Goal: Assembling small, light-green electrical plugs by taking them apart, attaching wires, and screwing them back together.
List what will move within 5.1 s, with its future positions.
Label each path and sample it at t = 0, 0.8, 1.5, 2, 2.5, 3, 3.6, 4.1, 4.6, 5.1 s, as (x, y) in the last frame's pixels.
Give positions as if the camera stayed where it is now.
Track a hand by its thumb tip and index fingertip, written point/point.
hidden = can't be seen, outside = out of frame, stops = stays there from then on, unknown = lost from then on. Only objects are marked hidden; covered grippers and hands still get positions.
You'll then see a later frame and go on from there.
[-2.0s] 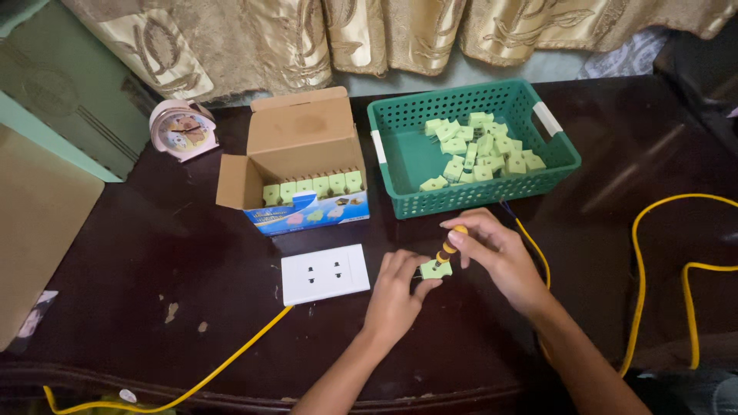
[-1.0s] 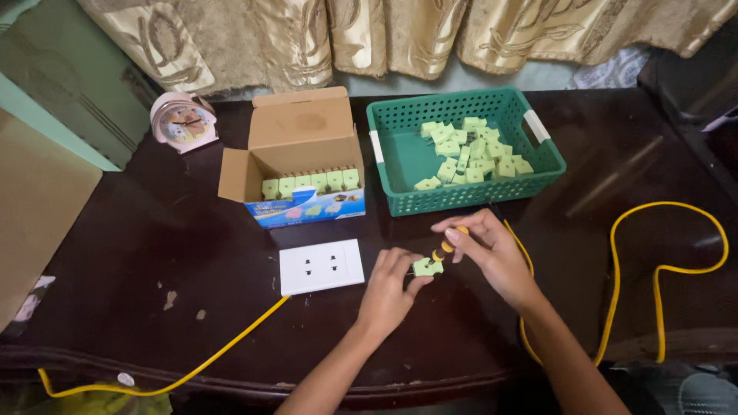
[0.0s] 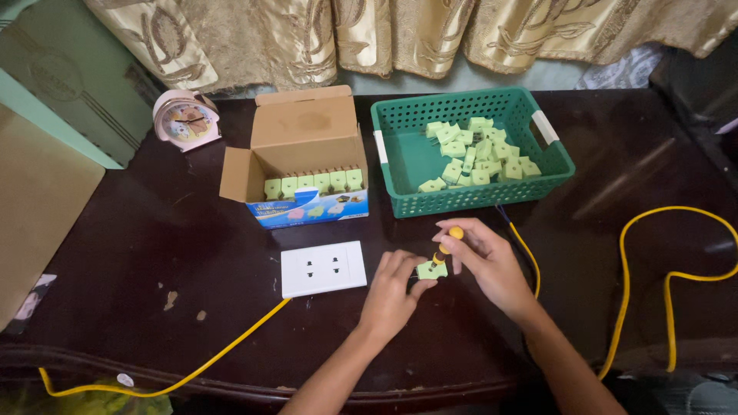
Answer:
yellow and black screwdriver: (445, 248) (445, 246) (442, 249) (446, 249) (448, 249) (446, 250) (447, 249) (457, 238) (454, 245) (455, 238)
light-green plug base half: (432, 271) (431, 270) (431, 270) (430, 269) (431, 269) (431, 269) (431, 270) (430, 266) (439, 292) (436, 282)
light-green plug cover half: (432, 270) (432, 268) (432, 268) (431, 267) (431, 267) (432, 266) (432, 267) (431, 264) (441, 287) (437, 279)
left hand: (434, 283)/(426, 263) (433, 281)/(424, 262) (433, 280)/(425, 259) (433, 281)/(426, 258) (433, 280)/(425, 259) (433, 280)/(426, 258) (433, 280)/(425, 258) (432, 277)/(423, 252) (442, 303)/(430, 257) (440, 294)/(430, 272)
right hand: (446, 240)/(439, 226) (451, 238)/(444, 222) (439, 250)/(432, 236) (437, 249)/(435, 241) (439, 247)/(437, 238) (441, 252)/(443, 227) (441, 247)/(439, 240) (462, 230)/(461, 222) (455, 231)/(454, 229) (459, 225)/(458, 224)

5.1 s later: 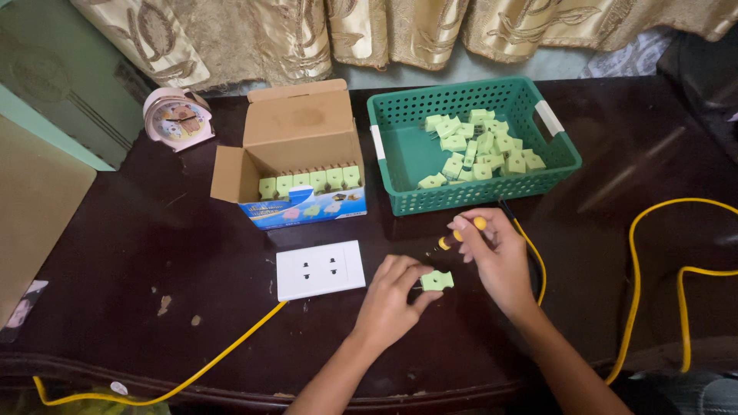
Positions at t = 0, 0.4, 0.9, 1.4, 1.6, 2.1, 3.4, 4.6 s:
yellow and black screwdriver: (457, 235) (453, 240) (449, 232) (451, 232) (451, 233) (451, 232) (467, 221) (450, 239)
light-green plug base half: (437, 281) (441, 287) (438, 281) (444, 282) (443, 279) (434, 263) (423, 263) (423, 263)
light-green plug cover half: (437, 280) (441, 286) (439, 279) (444, 306) (431, 284) stops
brass plug pin: hidden hidden hidden hidden hidden hidden (408, 261) (416, 239)
left hand: (441, 293)/(431, 271) (446, 299)/(438, 277) (442, 292)/(432, 270) (447, 295)/(439, 295) (442, 290)/(436, 281) (430, 274)/(427, 270) (408, 261)/(402, 260) (406, 248)/(409, 245)
right hand: (460, 222)/(459, 221) (454, 226)/(454, 226) (454, 225)/(454, 221) (456, 223)/(457, 217) (455, 223)/(458, 218) (454, 223)/(456, 218) (482, 217)/(484, 215) (445, 243)/(437, 244)

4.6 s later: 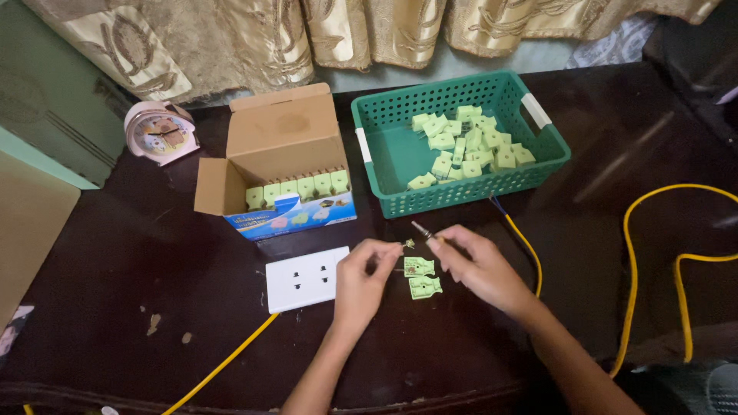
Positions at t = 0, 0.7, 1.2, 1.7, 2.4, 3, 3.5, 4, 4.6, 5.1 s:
yellow and black screwdriver: (442, 241) (433, 253) (435, 257) (426, 262) (432, 259) stops
brass plug pin: (407, 243) (394, 234) (397, 246) (386, 254) (396, 256) stops
left hand: (398, 253)/(400, 249) (392, 245)/(390, 231) (397, 258)/(396, 248) (385, 267)/(388, 264) (395, 269)/(395, 260) (396, 270)/(396, 260) (396, 268)/(398, 269) stops
right hand: (437, 246)/(430, 247) (425, 260)/(416, 258) (428, 267)/(425, 255) (414, 273)/(417, 257) (425, 267)/(425, 255) (422, 267)/(422, 249) (421, 267)/(431, 259) (416, 273)/(423, 237) (422, 264)/(423, 249) (425, 265)/(433, 255)

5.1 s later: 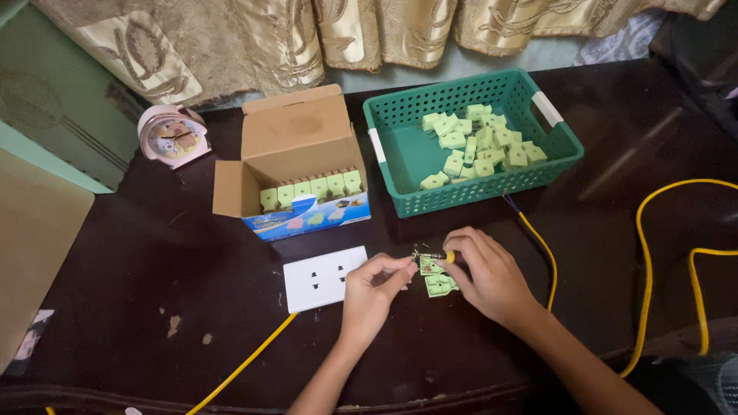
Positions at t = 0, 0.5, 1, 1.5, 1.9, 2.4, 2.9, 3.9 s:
right hand: (440, 262)/(449, 252) (443, 264)/(442, 239) (442, 262)/(437, 242) (438, 265)/(445, 256) (441, 267)/(452, 259) (441, 267)/(437, 240) (438, 265)/(440, 250) (444, 260)/(437, 237)

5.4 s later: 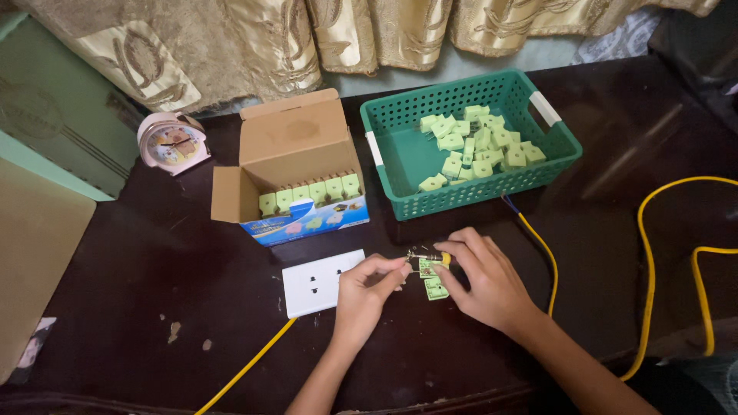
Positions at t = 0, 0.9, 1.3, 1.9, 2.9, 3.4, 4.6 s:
brass plug pin: hidden (418, 272) (418, 272) (422, 277) (423, 273) hidden (399, 239)
left hand: (407, 268)/(408, 268) (390, 265)/(390, 267) (405, 270)/(404, 267) (415, 277)/(411, 283) (415, 281)/(421, 271) (394, 278)/(415, 261) (392, 251)/(397, 243)
right hand: (437, 268)/(437, 245) (444, 260)/(444, 250) (445, 259)/(446, 248) (444, 261)/(443, 248) (439, 266)/(453, 258) (439, 267)/(453, 260) (428, 273)/(431, 259)

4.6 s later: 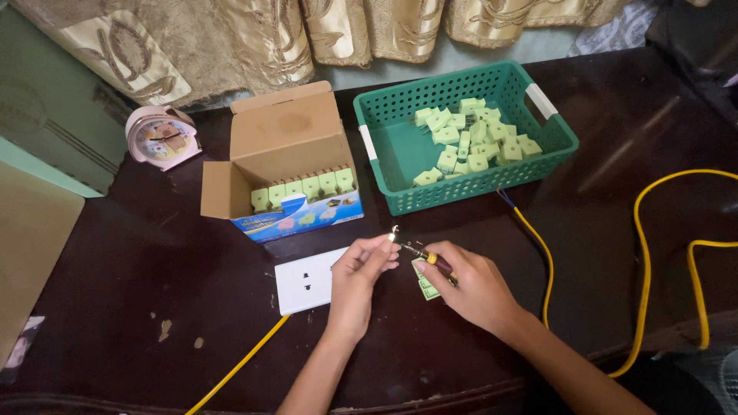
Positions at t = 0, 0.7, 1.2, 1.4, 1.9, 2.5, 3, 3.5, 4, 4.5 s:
brass plug pin: (393, 234) (403, 240) (400, 240) (402, 240) (397, 241) (399, 241) (398, 241) (405, 243) stops
left hand: (387, 246)/(392, 238) (399, 255)/(404, 250) (397, 252)/(397, 238) (396, 253)/(396, 240) (392, 251)/(391, 239) (394, 253)/(393, 240) (394, 251)/(392, 239) (401, 257)/(401, 247) stops
right hand: (423, 267)/(425, 254) (423, 267)/(425, 254) (424, 265)/(426, 254) (426, 264)/(428, 253) (425, 265)/(426, 253) (427, 263)/(428, 251) (426, 263)/(427, 251) (431, 265)/(437, 249) (432, 254)/(436, 246) (433, 255)/(439, 245)

